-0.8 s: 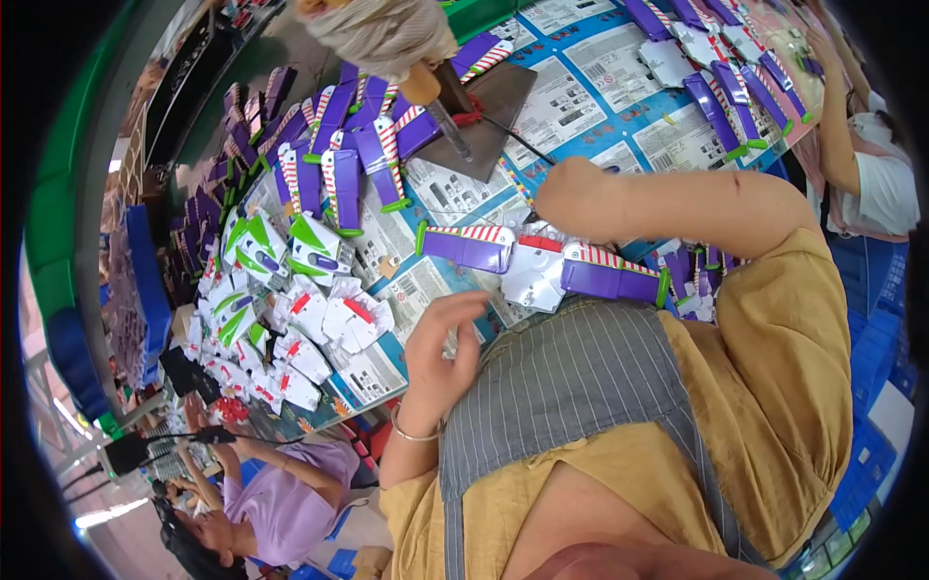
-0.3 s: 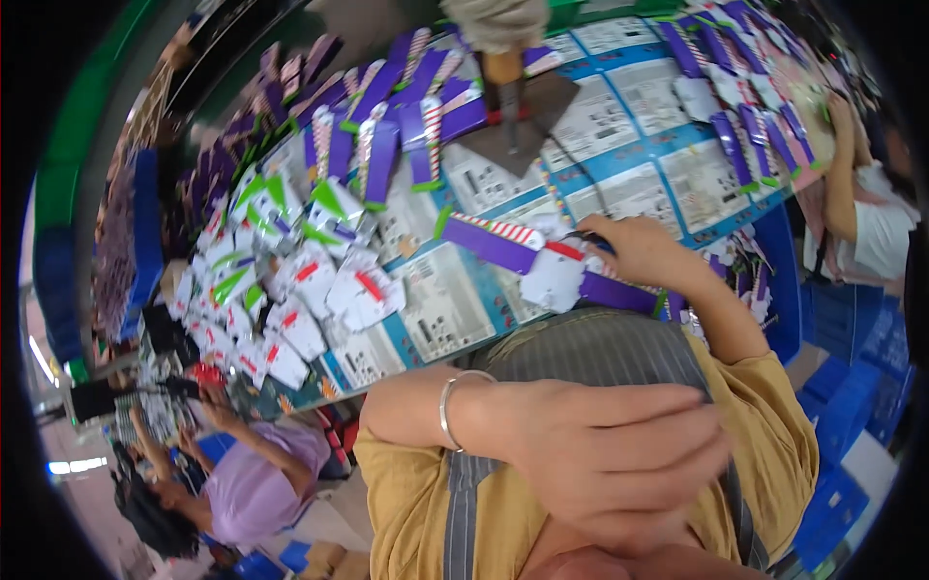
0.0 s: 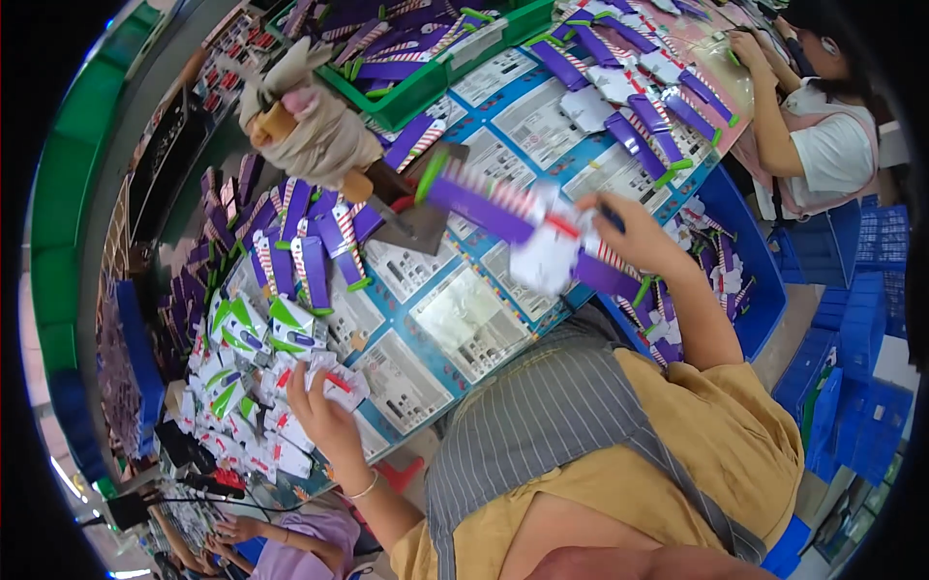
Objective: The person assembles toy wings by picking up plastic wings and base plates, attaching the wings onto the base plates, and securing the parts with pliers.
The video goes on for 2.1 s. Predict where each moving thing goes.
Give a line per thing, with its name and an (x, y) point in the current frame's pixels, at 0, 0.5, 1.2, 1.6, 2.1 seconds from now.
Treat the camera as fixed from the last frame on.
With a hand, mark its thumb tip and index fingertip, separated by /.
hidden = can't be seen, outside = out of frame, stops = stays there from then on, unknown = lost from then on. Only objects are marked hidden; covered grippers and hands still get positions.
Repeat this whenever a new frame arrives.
assembled purple wings on white base: (547, 249) (559, 128) (563, 111) stops
white base plate with red stripe: (337, 386) (424, 326) (428, 317) (355, 339) (355, 339)
purple wing with green tip: (411, 141) (411, 141) (441, 203) (467, 255) (464, 331)
dark-handled pliers: (610, 217) (605, 118) (593, 165) (580, 212) (537, 277)
left hand: (323, 402)/(321, 372) (451, 348)/(430, 326) (465, 343)/(452, 317) (466, 300)/(446, 267) (504, 338)/(494, 324)
right hand: (596, 221)/(583, 206) (600, 122)/(595, 109) (455, 145)/(441, 120) (572, 199)/(533, 187) (519, 304)/(505, 292)

